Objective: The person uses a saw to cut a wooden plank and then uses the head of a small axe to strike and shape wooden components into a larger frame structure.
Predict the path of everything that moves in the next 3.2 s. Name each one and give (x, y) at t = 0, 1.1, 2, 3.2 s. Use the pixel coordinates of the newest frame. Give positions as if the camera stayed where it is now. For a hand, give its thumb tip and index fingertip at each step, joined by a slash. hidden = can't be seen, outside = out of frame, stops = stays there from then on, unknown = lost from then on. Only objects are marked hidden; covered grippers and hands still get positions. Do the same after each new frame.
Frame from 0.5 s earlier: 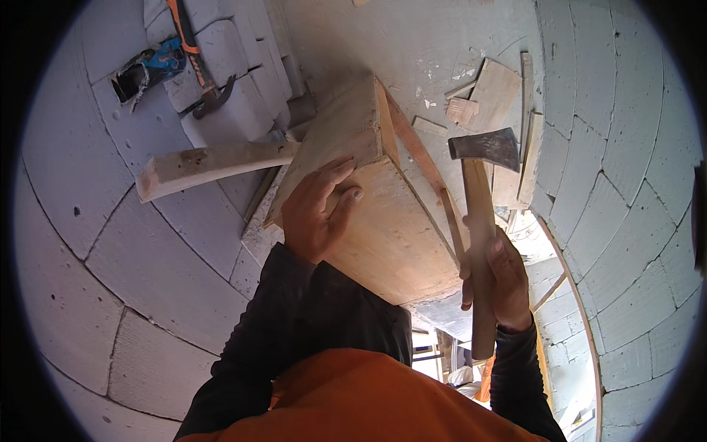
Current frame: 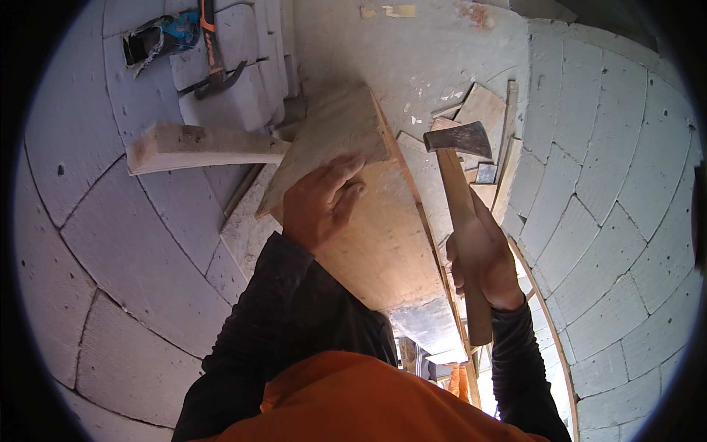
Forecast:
small axe with wooden handle: (462, 207) (441, 215) (437, 256) (383, 275)
curved wooden frame with plywood panels: (370, 215) (370, 214) (371, 211) (392, 270)
left hand: (358, 188)/(358, 160) (355, 189)/(356, 163) (346, 189)/(346, 163) (332, 153)/(316, 103)
right hand: (470, 217)/(458, 193) (450, 220)/(443, 193) (423, 278)/(438, 255) (367, 292)/(388, 283)

